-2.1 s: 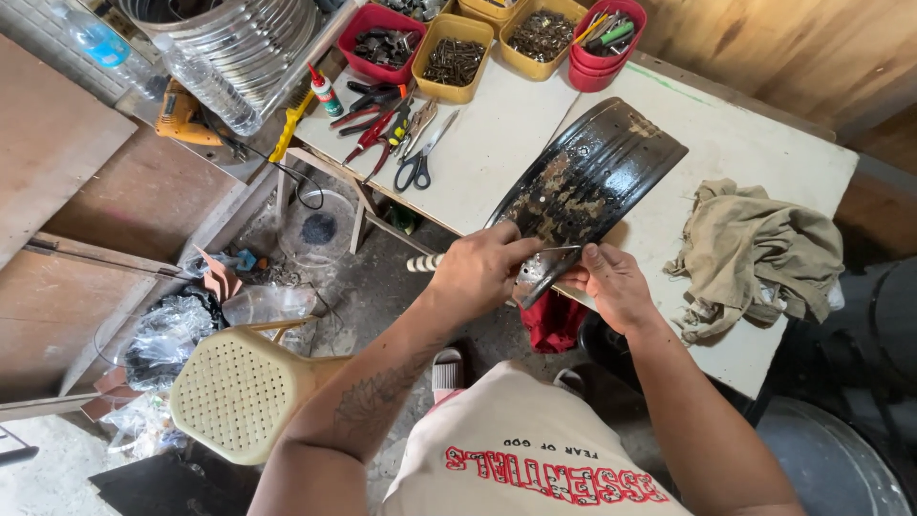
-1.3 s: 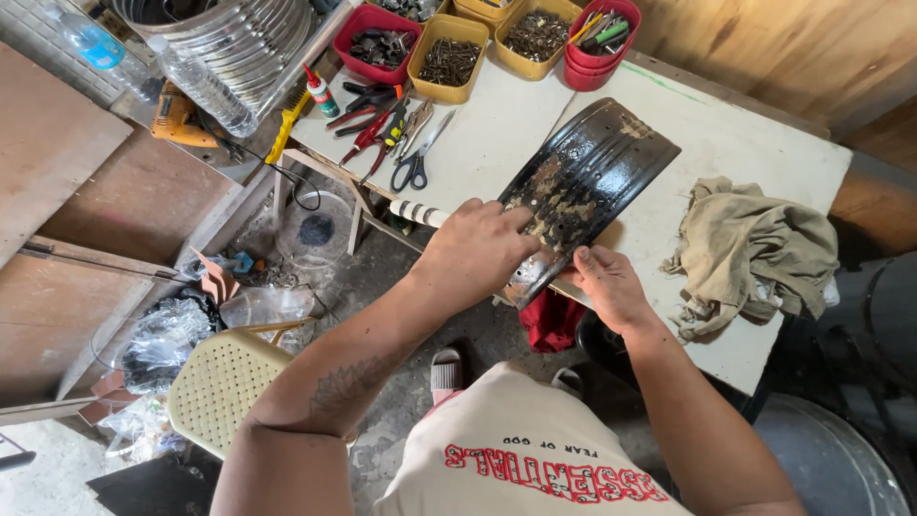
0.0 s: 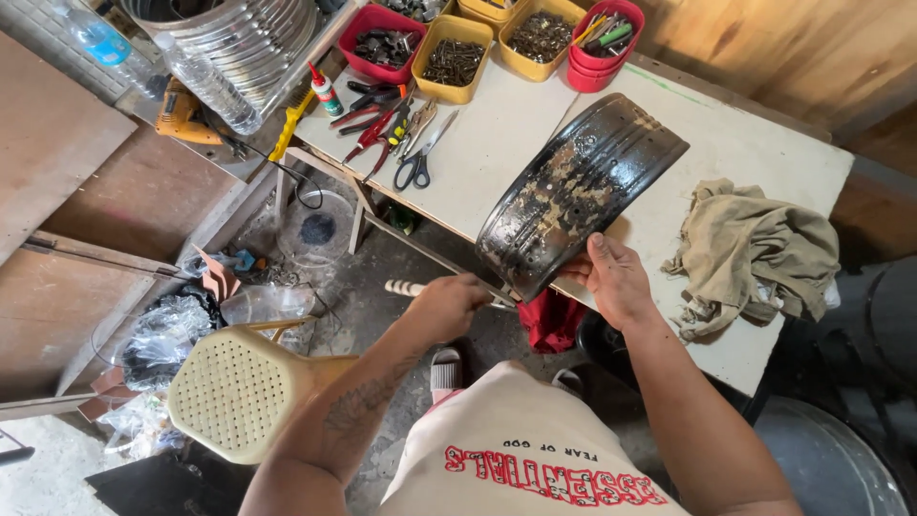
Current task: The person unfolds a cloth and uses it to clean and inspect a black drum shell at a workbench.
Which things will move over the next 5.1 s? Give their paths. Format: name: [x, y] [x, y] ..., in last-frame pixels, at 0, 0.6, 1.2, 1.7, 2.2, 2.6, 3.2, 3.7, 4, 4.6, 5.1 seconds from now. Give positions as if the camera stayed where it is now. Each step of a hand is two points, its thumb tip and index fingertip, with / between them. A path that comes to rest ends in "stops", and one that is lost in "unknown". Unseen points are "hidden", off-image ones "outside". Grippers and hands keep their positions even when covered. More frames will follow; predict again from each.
black drum shell with chipped paint: [580, 192] [581, 190] [578, 191] [583, 190] [582, 189] [584, 188] [582, 185] [584, 184] [583, 182] [584, 182] [609, 183]
knife with white striped handle: [456, 295] [470, 269] [492, 268] [492, 261] [483, 257] [489, 247] [476, 266] [457, 283] [469, 263] [536, 126] [593, 99]
left hand: [473, 310]/[487, 303] [485, 269]/[490, 258] [496, 265]/[504, 255] [493, 264]/[498, 251] [495, 253]/[500, 240] [501, 248]/[505, 234] [494, 256]/[502, 246] [488, 260]/[491, 253] [500, 246]/[502, 240] [566, 181]/[559, 179] [602, 163]/[569, 162]
right hand: [591, 231]/[589, 273] [574, 243]/[586, 271] [566, 249]/[576, 273] [576, 241]/[586, 268] [570, 244]/[574, 268] [566, 248]/[571, 270] [570, 236]/[569, 259] [582, 238]/[570, 243] [570, 235]/[570, 253] [631, 215]/[632, 246] [645, 209]/[637, 199]

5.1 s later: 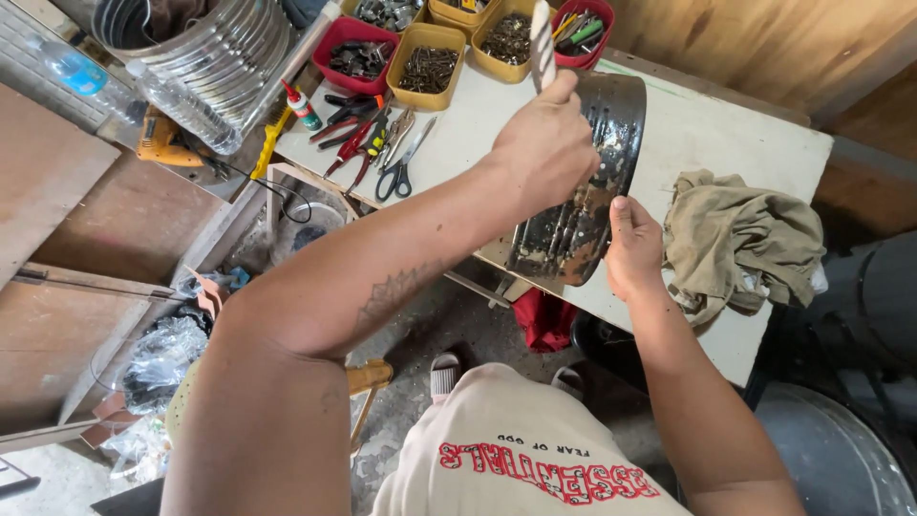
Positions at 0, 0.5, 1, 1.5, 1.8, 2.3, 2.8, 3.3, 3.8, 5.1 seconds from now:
black drum shell with chipped paint: [582, 181] [583, 178] [579, 177] [579, 179] [576, 175] [558, 180] stops
knife with white striped handle: [549, 100] [589, 124] [594, 105] [579, 119] [509, 155] [439, 274] [466, 259] [506, 281] [477, 282] [510, 303]
left hand: [563, 163]/[531, 164] [595, 197]/[566, 196] [603, 182]/[579, 189] [588, 197]/[558, 197] [543, 192]/[546, 198] [446, 272]/[447, 255] [479, 253]/[475, 234] [529, 276]/[526, 261] [508, 270]/[508, 254] [530, 300]/[528, 289]
right hand: [619, 204]/[612, 194] [624, 207]/[617, 201] [618, 200]/[610, 198] [620, 202]/[610, 196] [619, 199]/[610, 195] [601, 181]/[584, 186] [586, 196]/[570, 201] [562, 216]/[553, 235] [565, 210]/[564, 250] [566, 199]/[553, 243]

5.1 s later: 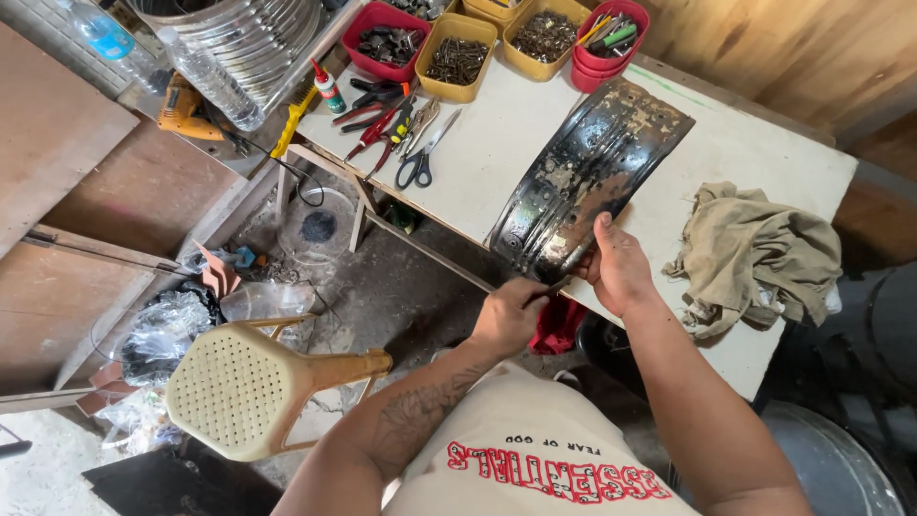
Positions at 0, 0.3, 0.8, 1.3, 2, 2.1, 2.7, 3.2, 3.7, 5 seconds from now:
knife with white striped handle: [530, 300] [495, 244] [489, 290] [482, 258] [520, 259] [526, 271] [516, 269] [528, 272] stops
left hand: [550, 297]/[549, 286] [502, 241]/[499, 230] [499, 289]/[497, 283] [497, 258]/[494, 250] [547, 252]/[550, 236] [557, 262]/[563, 244] [545, 261]/[567, 244] [552, 270]/[564, 243] [552, 272]/[563, 247] [549, 270]/[556, 251]
right hand: [601, 198]/[583, 241] [602, 202]/[586, 242] [554, 250]/[577, 276] [528, 297]/[552, 281] [573, 252]/[587, 244] [570, 256]/[587, 247] [566, 256]/[586, 247] [564, 261]/[582, 249] [554, 275]/[568, 255] [594, 250]/[598, 243]

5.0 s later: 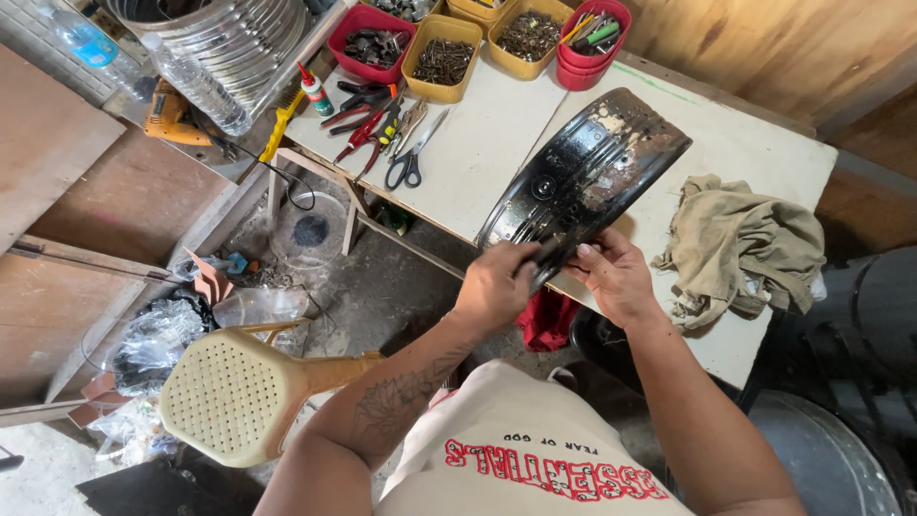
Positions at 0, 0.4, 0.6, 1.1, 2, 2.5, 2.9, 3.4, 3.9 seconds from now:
knife with white striped handle: [512, 269] [507, 277] [509, 282] [487, 240] [503, 265] [475, 239] [486, 251] [501, 298] [481, 252]
left hand: [536, 268]/[542, 248] [536, 268]/[544, 247] [542, 274]/[552, 258] [502, 234]/[505, 220] [531, 255]/[534, 239] [491, 235]/[490, 227] [509, 250]/[506, 240] [526, 290]/[527, 281] [492, 254]/[488, 247]
right hand: [580, 246]/[584, 239] [578, 247]/[582, 241] [580, 245]/[585, 242] [585, 240]/[590, 237] [592, 231]/[589, 234] [596, 232]/[587, 245] [604, 231]/[602, 247] [590, 238]/[585, 256] [560, 265]/[563, 258]

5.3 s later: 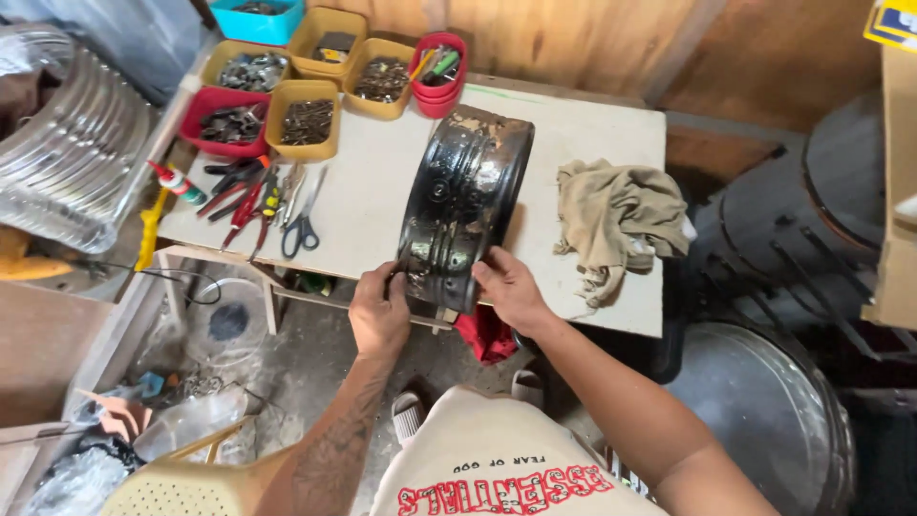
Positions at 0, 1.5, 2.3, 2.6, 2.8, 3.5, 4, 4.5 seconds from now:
knife with white striped handle: [390, 284] [389, 285] [400, 281] [406, 281] [390, 311] [423, 318] [417, 298] [407, 304]
left hand: [400, 272]/[396, 261] [403, 272]/[397, 263] [431, 262]/[428, 247] [432, 267]/[433, 252] [415, 285]/[408, 277] [444, 308]/[436, 304] [438, 290]/[443, 277] [433, 289]/[430, 272]
right hand: [475, 265]/[469, 262] [474, 249]/[471, 259] [464, 245]/[454, 252] [468, 242]/[458, 248] [499, 237]/[488, 237] [499, 231]/[495, 250] [483, 220]/[473, 232] [483, 220]/[481, 231]

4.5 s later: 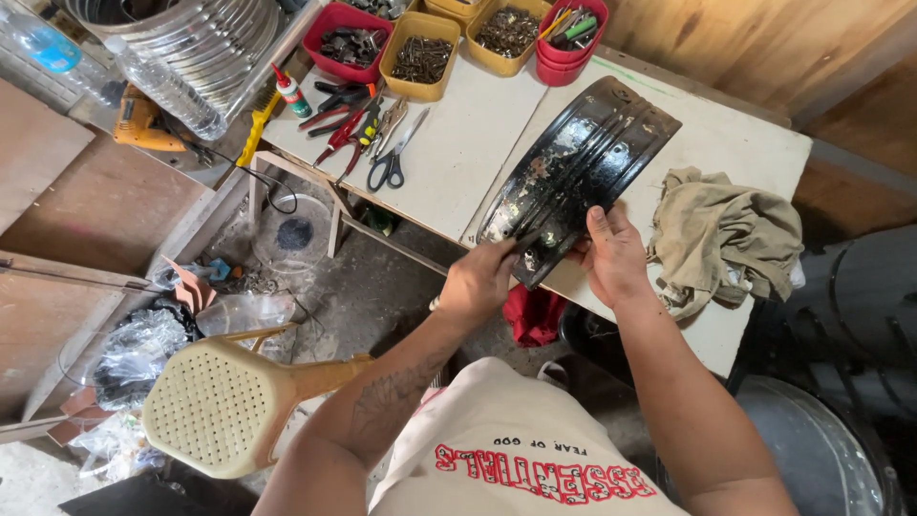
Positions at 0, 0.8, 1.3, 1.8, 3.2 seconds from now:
knife with white striped handle: [487, 268] [489, 245] [488, 239] [479, 229] [505, 249]
left hand: [517, 260]/[519, 243] [515, 228]/[520, 205] [515, 230]/[522, 206] [504, 218]/[514, 194] [517, 256]/[534, 228]
right hand: [590, 204]/[583, 215] [563, 210]/[562, 223] [536, 239]/[547, 230] [535, 237]/[537, 232] [541, 239]/[549, 234]

